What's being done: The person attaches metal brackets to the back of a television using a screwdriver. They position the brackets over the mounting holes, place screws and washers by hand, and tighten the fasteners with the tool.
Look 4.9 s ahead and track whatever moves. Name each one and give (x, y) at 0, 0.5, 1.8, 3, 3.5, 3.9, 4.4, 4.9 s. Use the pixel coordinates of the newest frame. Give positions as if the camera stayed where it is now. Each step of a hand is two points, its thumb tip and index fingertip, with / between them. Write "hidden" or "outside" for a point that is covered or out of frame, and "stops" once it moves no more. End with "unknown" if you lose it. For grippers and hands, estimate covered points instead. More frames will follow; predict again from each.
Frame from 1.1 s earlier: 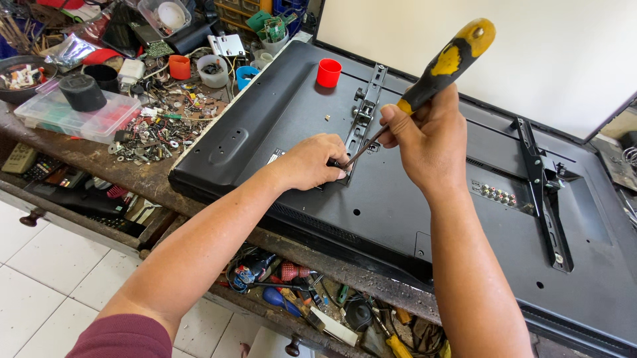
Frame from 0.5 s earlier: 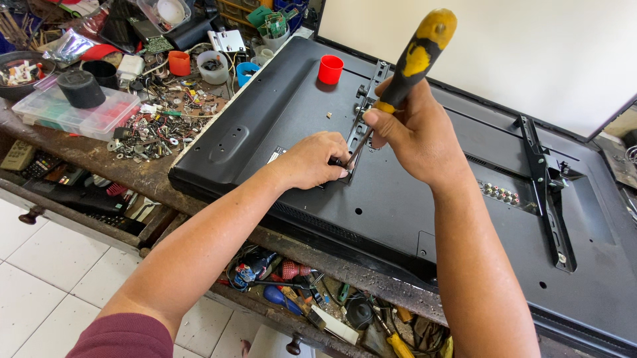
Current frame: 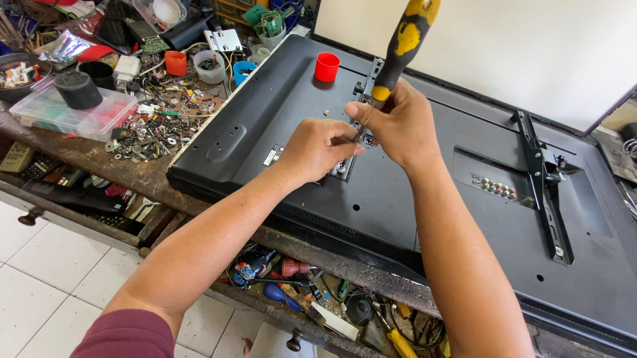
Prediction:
red plastic cap: (326, 67) (326, 67) (326, 67) (326, 67) (326, 67) (326, 67) (326, 67) (287, 50)
silver screw with washer: (341, 169) (341, 169) (343, 169) hidden hidden hidden (338, 157) (343, 149)
left hand: (359, 154)/(357, 141) (358, 151)/(357, 143) (333, 166)/(354, 144) (362, 160)/(352, 159) (361, 157)/(345, 161) (357, 156)/(346, 157) (340, 126)/(353, 121) (291, 67)/(278, 57)
right hand: (349, 108)/(369, 106) (354, 114)/(365, 114) (361, 120)/(362, 117) (403, 35)/(422, 37) unknown

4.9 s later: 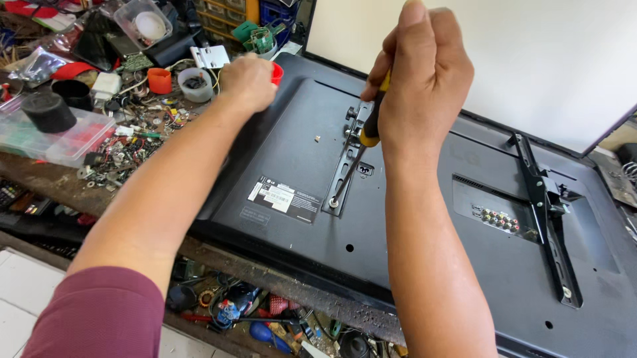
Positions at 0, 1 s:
yellow and black screwdriver: (372, 129) (394, 133)
red plastic cap: (274, 75) (196, 149)
left hand: (279, 89)/(266, 78) (319, 139)/(318, 140)
right hand: (410, 12)/(395, 62) (436, 26)/(422, 65)

